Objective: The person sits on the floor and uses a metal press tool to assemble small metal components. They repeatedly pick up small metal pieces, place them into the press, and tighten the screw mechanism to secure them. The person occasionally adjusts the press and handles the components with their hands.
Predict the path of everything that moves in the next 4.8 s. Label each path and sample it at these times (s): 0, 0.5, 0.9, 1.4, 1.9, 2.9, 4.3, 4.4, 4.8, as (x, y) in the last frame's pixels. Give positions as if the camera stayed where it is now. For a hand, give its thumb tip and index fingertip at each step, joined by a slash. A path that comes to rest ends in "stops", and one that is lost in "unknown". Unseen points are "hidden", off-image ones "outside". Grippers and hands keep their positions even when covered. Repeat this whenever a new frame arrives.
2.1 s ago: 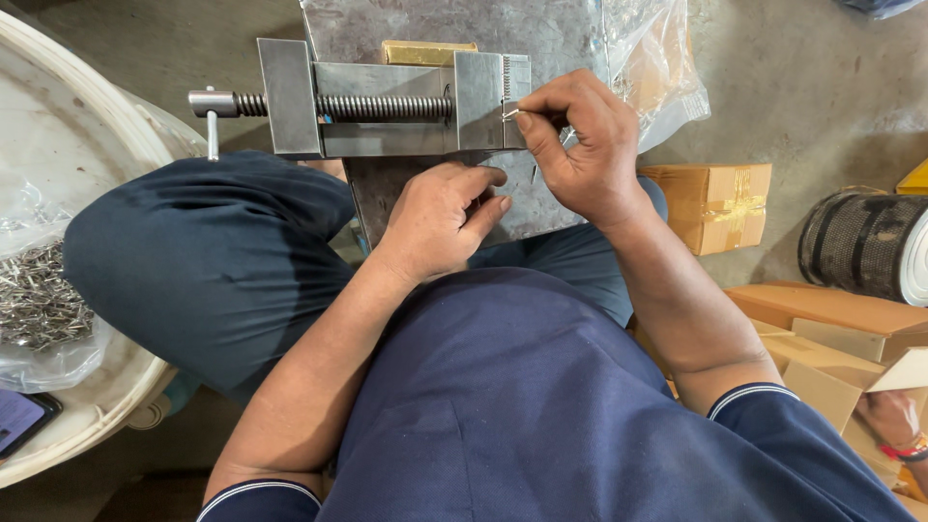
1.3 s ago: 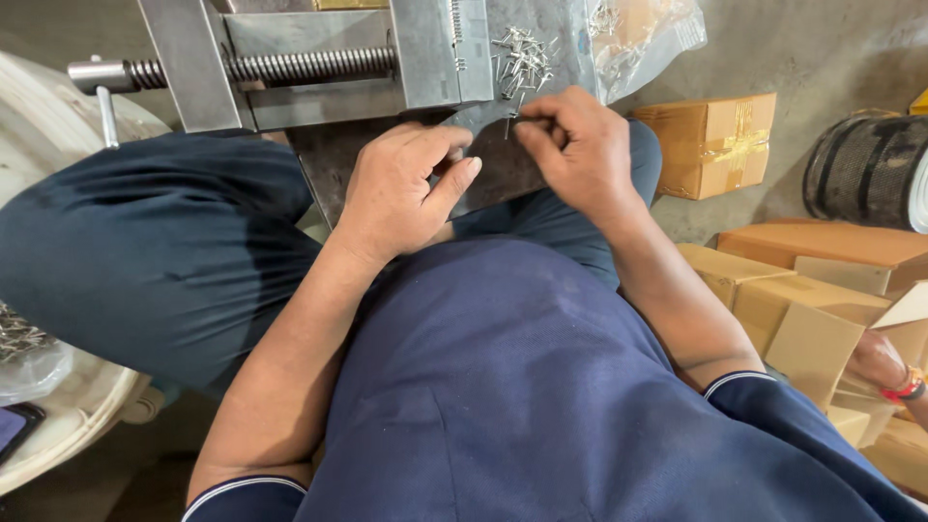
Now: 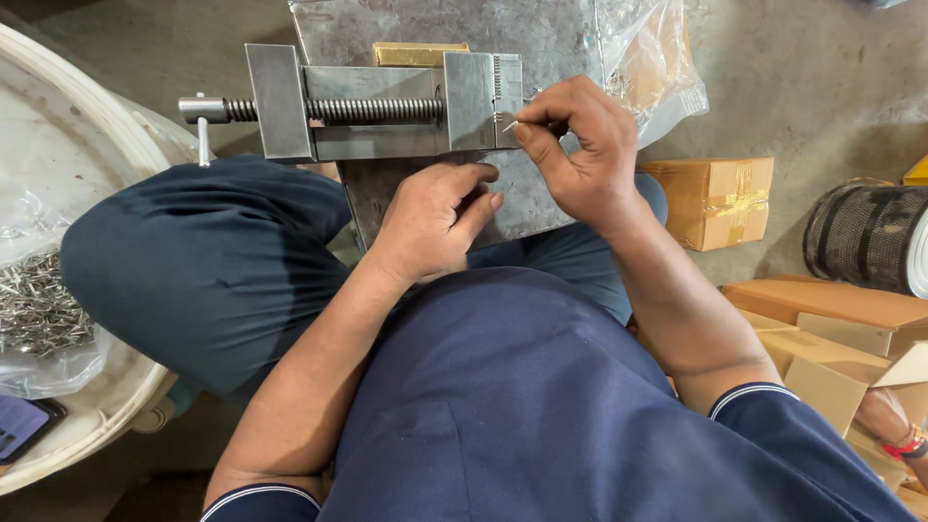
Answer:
small metal pin: hidden hidden hidden (538, 164) (522, 198) (503, 129) hidden hidden hidden
right hand: (521, 124)/(530, 114) (509, 121)/(515, 115) (563, 127)/(566, 115) (538, 168)/(543, 160) (527, 198)/(530, 201) (516, 129)/(522, 122) (522, 161)/(525, 141) (527, 174)/(531, 154) (550, 175)/(551, 161)

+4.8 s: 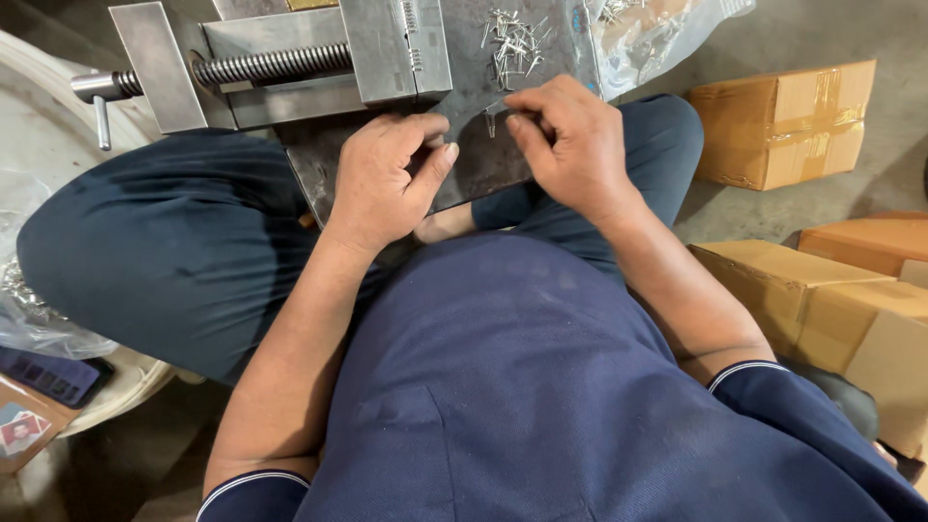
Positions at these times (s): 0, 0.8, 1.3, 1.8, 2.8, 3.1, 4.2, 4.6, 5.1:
small metal pin: (503, 107) (473, 138) (453, 89) (415, 71) hidden hidden hidden hidden hidden
small metal pin: hidden hidden hidden hidden hidden (481, 117) (431, 75) (419, 67) hidden
left hand: (451, 151)/(445, 128) (468, 164)/(457, 155) (448, 152)/(444, 124) (447, 155)/(444, 126) (440, 149)/(435, 123) (442, 150)/(435, 127) (447, 154)/(440, 115) stops
right hand: (515, 117)/(514, 99) (484, 132)/(493, 126) (470, 88)/(473, 79) (433, 68)/(433, 58) (487, 126)/(488, 105) (484, 120)/(488, 109) (448, 76)/(454, 68) (433, 68)/(440, 59) (436, 71)/(429, 52)

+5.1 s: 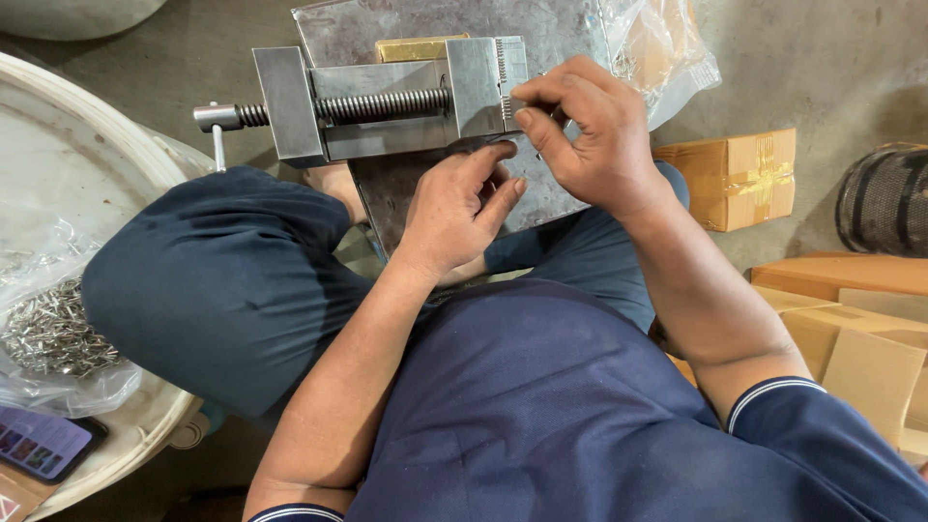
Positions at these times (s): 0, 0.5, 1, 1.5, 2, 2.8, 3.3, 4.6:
small metal pin: hidden (540, 156) (531, 165) (517, 170) (515, 119) hidden hidden hidden
small metal pin: hidden hidden hidden hidden hidden hidden (544, 137) (524, 177)
left hand: (521, 187)/(515, 152) (517, 187)/(509, 155) (516, 187)/(509, 153) (518, 186)/(502, 187) (519, 184)/(511, 159) (517, 187)/(511, 160) (514, 186)/(508, 162) (519, 186)/(509, 186)
right hand: (525, 113)/(524, 96) (552, 165)/(552, 153) (537, 164)/(538, 160) (528, 175)/(529, 164) (524, 117)/(532, 110) (575, 111)/(573, 96) (560, 157)/(555, 143) (536, 177)/(534, 171)

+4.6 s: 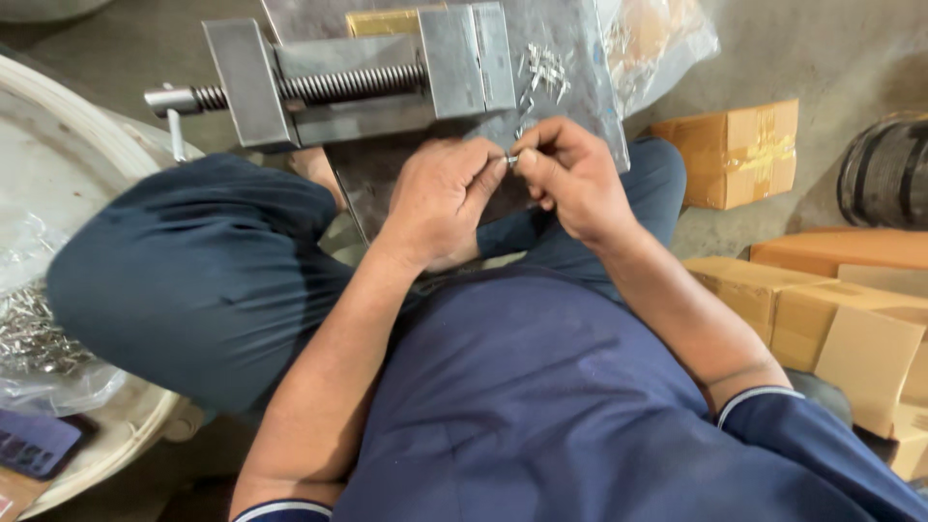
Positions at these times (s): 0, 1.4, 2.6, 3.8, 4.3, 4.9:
small metal pin: hidden hidden (516, 158) (499, 98) hidden hidden
left hand: (504, 169)/(495, 169) (506, 165)/(496, 127) (508, 171)/(507, 147) (511, 162)/(502, 124) (508, 163)/(500, 127) (508, 167)/(501, 131)
right hand: (523, 159)/(521, 152) (549, 114)/(550, 101) (534, 154)/(531, 158) (507, 94)/(515, 87) (555, 104)/(557, 96) (534, 129)/(539, 123)

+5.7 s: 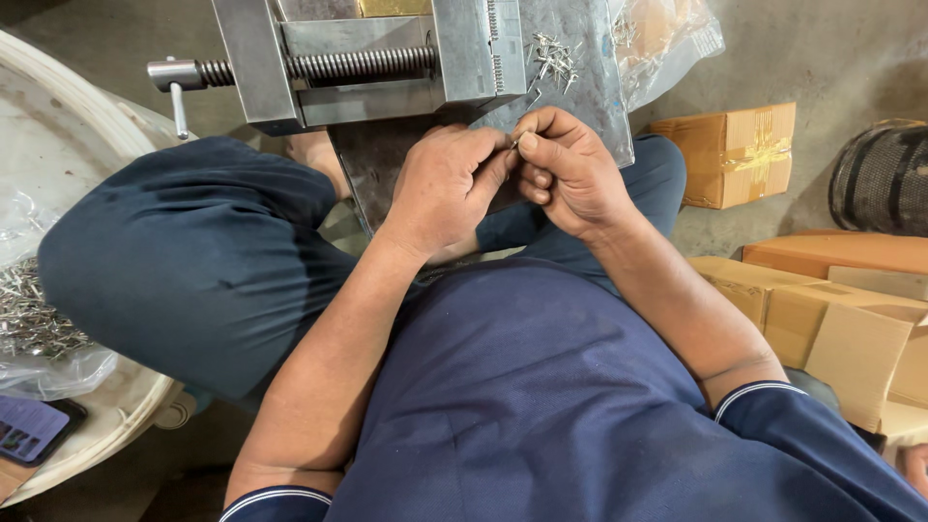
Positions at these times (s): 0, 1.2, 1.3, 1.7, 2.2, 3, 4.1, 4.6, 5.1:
small metal pin: (515, 144) (506, 95) (504, 94) (502, 91) hidden hidden hidden hidden hidden
left hand: (513, 159)/(507, 153) (515, 156)/(508, 132) (514, 155)/(507, 128) (519, 159)/(509, 112) (517, 159)/(509, 113) (516, 160)/(510, 116) (510, 163)/(502, 125) (513, 158)/(505, 125) (533, 154)/(522, 148)
right hand: (532, 140)/(529, 138) (515, 94)/(520, 87) (514, 95)/(518, 84) (513, 93)/(516, 80) (508, 91)/(515, 57) (504, 86)/(515, 34) (551, 105)/(557, 90) (534, 122)/(543, 108) (536, 135)/(548, 126)

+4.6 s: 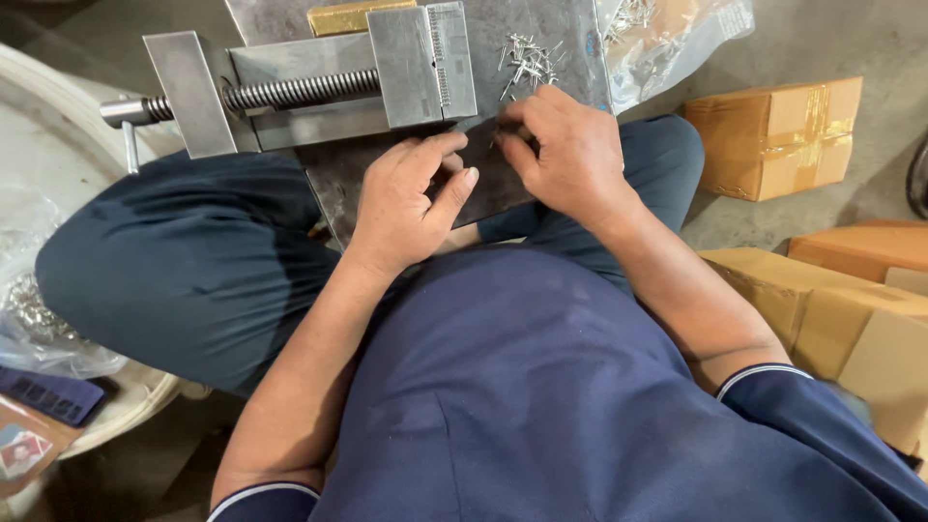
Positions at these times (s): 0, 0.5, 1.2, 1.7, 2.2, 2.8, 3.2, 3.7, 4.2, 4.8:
small metal pin: (494, 141) (484, 149) (447, 98) hidden hidden hidden hidden hidden hidden hidden
small metal pin: hidden hidden hidden hidden hidden (502, 118) (474, 155) (470, 112) (455, 105) hidden
left hand: (471, 175)/(462, 140) (489, 171)/(480, 164) (465, 163)/(457, 136) (462, 163)/(454, 133) (463, 168)/(452, 141) (470, 170)/(458, 147) (468, 173)/(456, 171) (468, 165)/(458, 137) (470, 167)/(461, 137) (465, 173)/(455, 133)
right hand: (499, 133)/(508, 119) (495, 150)/(504, 142) (472, 94)/(477, 84) (514, 76)/(514, 60) (513, 104)/(516, 94) (503, 119)/(514, 114) (476, 157)/(493, 146) (485, 120)/(491, 107) (467, 101)/(469, 88) (556, 73)/(559, 59)

